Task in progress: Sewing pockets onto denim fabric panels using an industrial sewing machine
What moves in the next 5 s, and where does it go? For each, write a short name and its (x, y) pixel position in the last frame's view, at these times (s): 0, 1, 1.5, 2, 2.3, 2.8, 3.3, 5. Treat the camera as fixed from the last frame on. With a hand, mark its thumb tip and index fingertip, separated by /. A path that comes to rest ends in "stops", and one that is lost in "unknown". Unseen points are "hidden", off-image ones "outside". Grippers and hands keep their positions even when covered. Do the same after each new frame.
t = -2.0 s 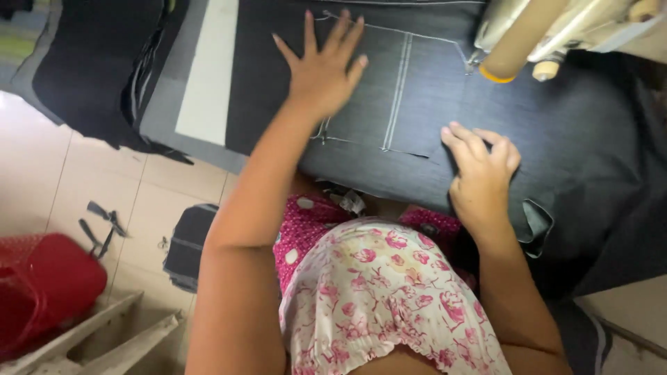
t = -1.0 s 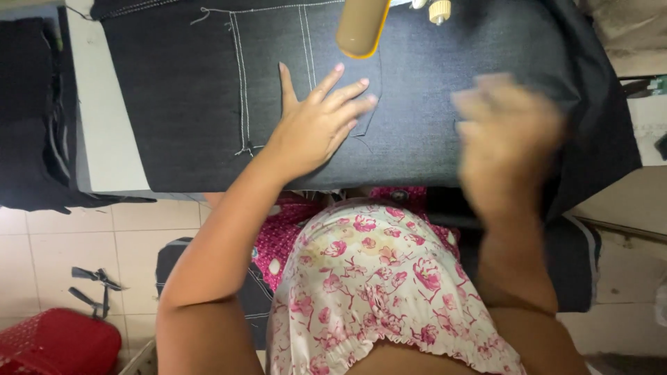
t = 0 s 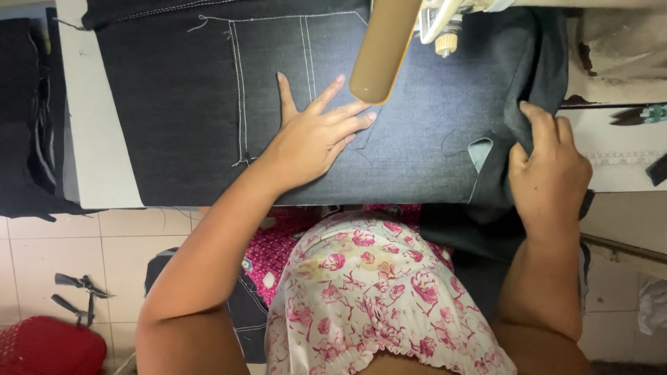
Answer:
dark denim garment panel with stitched pockets: (339, 104) (342, 74) (340, 61) (340, 62) (341, 66) (302, 75) (313, 80) (320, 79)
left hand: (352, 134)/(372, 120) (353, 84)/(370, 77) (351, 69)/(376, 57) (349, 69)/(370, 59) (343, 86)/(364, 65) (383, 110)/(387, 67) (342, 38)/outside (370, 91)/(392, 81)
right hand: (527, 151)/(526, 107) (599, 73)/(621, 35) unknown

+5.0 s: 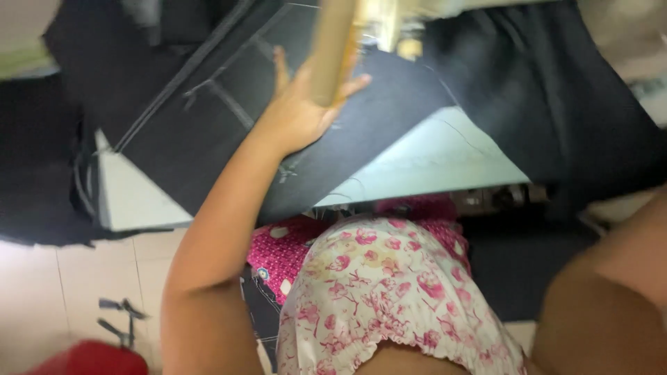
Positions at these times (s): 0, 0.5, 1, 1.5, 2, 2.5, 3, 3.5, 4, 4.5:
dark denim garment panel with stitched pockets: (302, 89) (314, 79) (296, 90) (284, 90) (284, 87) (287, 84) (281, 85) (278, 72) (274, 68) (276, 73)
narrow stitched denim strip: hidden hidden hidden (477, 101) (414, 92) (457, 92) (408, 58) (386, 65) (373, 57) (372, 60)
left hand: (348, 94)/(370, 82) (358, 118)/(366, 79) (361, 120)/(366, 78) (357, 101)/(354, 80) (360, 100)/(357, 77) (360, 110)/(377, 93) (355, 101)/(352, 82) (347, 86)/(331, 100) (346, 79)/(342, 93) (354, 89)/(347, 85)

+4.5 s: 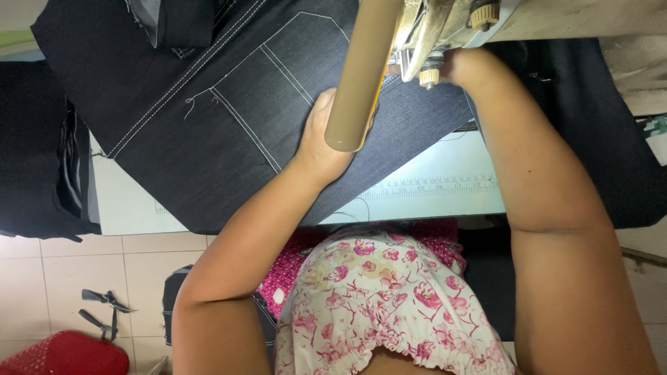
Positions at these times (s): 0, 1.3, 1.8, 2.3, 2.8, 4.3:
left hand: (375, 114)/(368, 108) (377, 111)/(365, 127) (377, 113)/(362, 125) (376, 112)/(363, 131) (346, 125)/(351, 118) (369, 139)/(347, 121)
right hand: (407, 104)/(398, 81) (440, 58)/(463, 41) (442, 63)/(452, 33) (442, 65)/(448, 62) (439, 104)/(395, 77) (372, 103)/(365, 101)

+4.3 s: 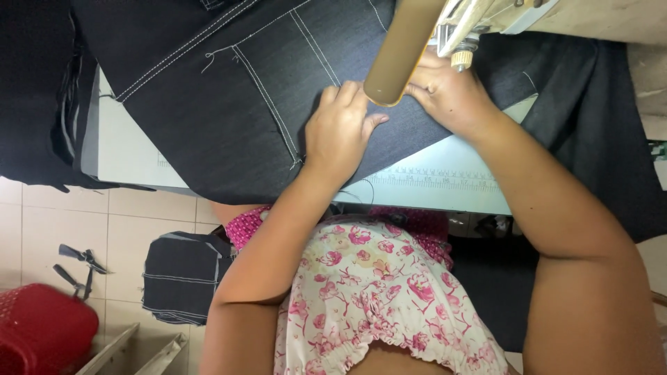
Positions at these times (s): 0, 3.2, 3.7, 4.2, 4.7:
dark denim garment panel with stitched pockets: (328, 73) (320, 59) (323, 110) (327, 120) (331, 126)
left hand: (386, 121)/(368, 99) (360, 63)/(380, 48) (299, 112)/(267, 72) (369, 108)/(376, 72) (385, 122)/(386, 83)

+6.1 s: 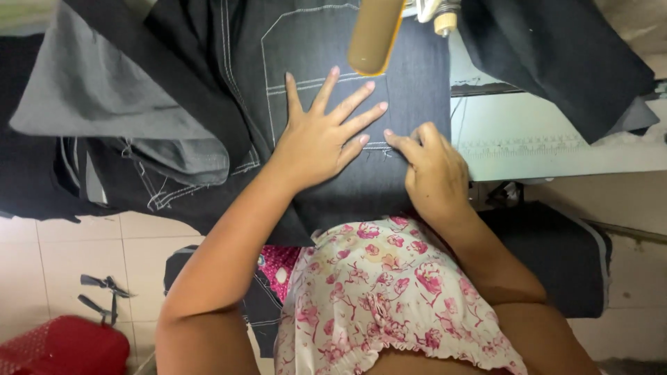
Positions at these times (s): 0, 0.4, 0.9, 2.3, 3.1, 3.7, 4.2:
dark denim garment panel with stitched pockets: (313, 104) (304, 87) (287, 88) (293, 87) stops
left hand: (369, 138)/(386, 107) (363, 110)/(380, 77) (282, 115)/(280, 84) (177, 84)/(182, 72) (359, 118)/(380, 83) stops
right hand: (418, 153)/(387, 134) (393, 124)/(382, 109) (383, 110)/(380, 99) (394, 111)/(380, 92) (399, 115)/(391, 84) (388, 98)/(387, 84) (386, 94)/(394, 94)

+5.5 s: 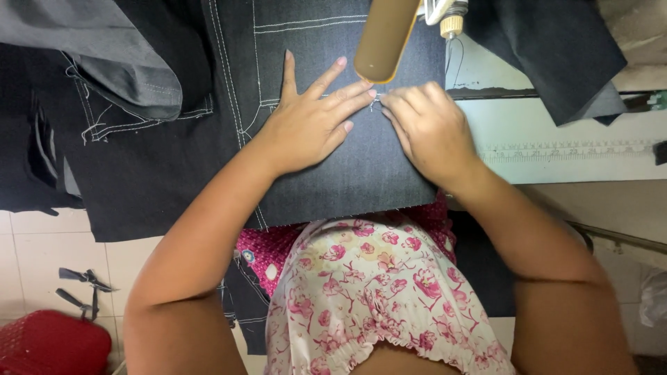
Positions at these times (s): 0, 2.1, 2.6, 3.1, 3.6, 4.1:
dark denim garment panel with stitched pockets: (290, 89) (274, 51) (271, 49) (264, 61) (298, 116) (308, 120)
left hand: (351, 122)/(374, 93) (358, 59)/(373, 24) (357, 61)/(373, 27) (235, 24)/(232, 14) (325, 99)/(344, 49) (385, 86)/(367, 58)
right hand: (385, 110)/(385, 98) (666, 98)/outside unknown

